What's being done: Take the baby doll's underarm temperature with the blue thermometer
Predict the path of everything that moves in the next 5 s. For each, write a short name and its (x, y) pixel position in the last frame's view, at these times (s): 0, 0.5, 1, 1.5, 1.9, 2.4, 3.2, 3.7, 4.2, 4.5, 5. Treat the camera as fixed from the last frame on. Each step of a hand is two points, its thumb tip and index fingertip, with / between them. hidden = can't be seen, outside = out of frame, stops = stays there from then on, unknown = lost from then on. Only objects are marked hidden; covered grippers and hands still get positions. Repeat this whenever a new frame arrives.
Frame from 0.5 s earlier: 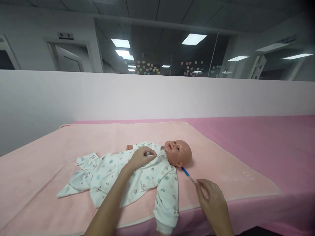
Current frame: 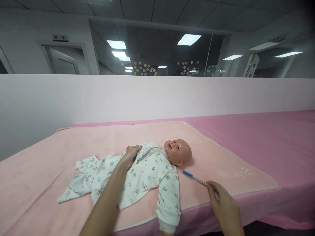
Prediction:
blue-tipped thermometer: (196, 180) (166, 148) hidden hidden hidden hidden hidden hidden hidden hidden hidden
right hand: (208, 186)/(207, 184) (175, 150)/(171, 151) (148, 141)/(150, 140) (163, 151)/(159, 155) (174, 145)/(169, 143) (180, 136)/(171, 144) (181, 138)/(174, 142) (181, 137)/(178, 137) (180, 139)/(173, 144) (184, 136)/(179, 138) (184, 136)/(173, 141)

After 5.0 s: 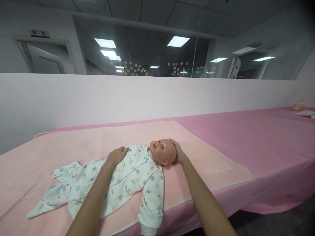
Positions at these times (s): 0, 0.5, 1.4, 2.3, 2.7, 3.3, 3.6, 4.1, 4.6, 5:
blue-tipped thermometer: hidden hidden hidden (140, 148) (139, 141) (149, 150) (181, 174) (182, 176) stops
left hand: (129, 148)/(127, 150) (129, 149)/(127, 151) (144, 151)/(145, 152) unknown
right hand: (170, 137)/(160, 143) (169, 139)/(161, 145) (170, 137)/(165, 140) (154, 147)/(152, 149) (162, 139)/(159, 139) (168, 152)/(167, 147) (193, 174)/(192, 172) (155, 161)/(151, 159) (148, 158)/(143, 156) (147, 157)/(144, 152)

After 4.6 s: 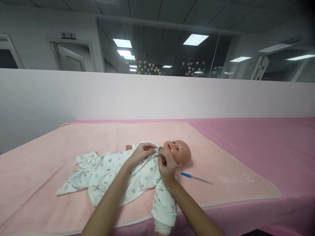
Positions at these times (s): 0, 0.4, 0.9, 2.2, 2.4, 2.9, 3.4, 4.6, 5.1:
left hand: (157, 151)/(158, 148) (157, 152)/(160, 150) (157, 155)/(161, 154) (154, 153)/(158, 153) (153, 154)/(156, 151) (148, 165)/(157, 151) (138, 162)/(140, 157) (141, 162)/(144, 161) (141, 161)/(144, 161)
right hand: (162, 156)/(157, 154) (160, 155)/(158, 150) (162, 155)/(159, 152) (161, 156)/(157, 155) (159, 156)/(156, 154) (160, 156)/(156, 153) (146, 163)/(143, 162) (147, 160)/(143, 160) (146, 160)/(143, 161)

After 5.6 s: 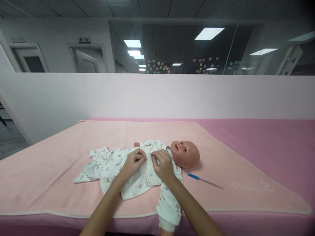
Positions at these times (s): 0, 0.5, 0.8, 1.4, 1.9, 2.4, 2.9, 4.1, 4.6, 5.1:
blue-tipped thermometer: (205, 182) (205, 182) (205, 182) (205, 182) (205, 182) (205, 182) (205, 182) (205, 176) (201, 178) (190, 171)
left hand: (146, 158)/(140, 166) (135, 167)/(133, 166) (137, 168)/(138, 166) (138, 167)/(139, 165) (136, 167)/(139, 165) (130, 168)/(132, 171) (139, 167)/(140, 167) (135, 165)/(136, 169) stops
right hand: (154, 157)/(151, 158) (148, 161)/(144, 160) (142, 165)/(141, 167) (142, 163)/(142, 165) (142, 163)/(142, 165) (142, 163)/(143, 166) (144, 162)/(142, 163) (207, 172)/(206, 175) (199, 170)/(200, 178) (186, 156)/(192, 168)

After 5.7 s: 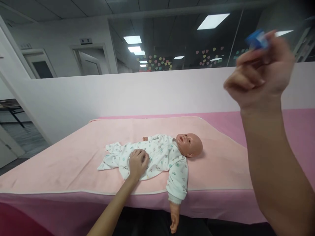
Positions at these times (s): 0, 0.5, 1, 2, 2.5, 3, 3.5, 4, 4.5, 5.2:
blue-tipped thermometer: (261, 39) (214, 93) (191, 120) (204, 164) (199, 167) (201, 165) stops
left hand: (147, 155)/(148, 158) (147, 154)/(147, 158) (147, 154)/(148, 158) (174, 146)/(174, 145) (171, 148)/(173, 148) (168, 147)/(169, 149) (167, 147)/(167, 151) (168, 148)/(169, 152) (159, 153)/(161, 149) (159, 150)/(161, 149)

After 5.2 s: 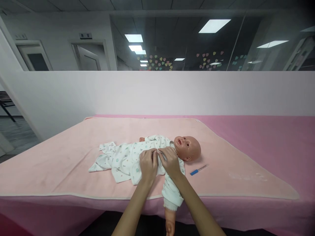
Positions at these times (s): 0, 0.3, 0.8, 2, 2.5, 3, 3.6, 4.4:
blue-tipped thermometer: (199, 170) (199, 170) (199, 170) (199, 170) (199, 170) (199, 170) (205, 171) hidden
left hand: (156, 153)/(158, 152) (156, 155)/(159, 154) (144, 161)/(148, 159) (147, 158)/(148, 155) (137, 157)/(138, 151) (166, 150)/(167, 147) (151, 132)/(151, 132) (155, 135)/(156, 131)
right hand: (161, 153)/(158, 154) (161, 153)/(158, 155) (164, 153)/(161, 153) (165, 153)/(162, 153) (173, 155)/(170, 152) (208, 169)/(201, 164) (216, 165)/(213, 168) (161, 134)/(161, 134)

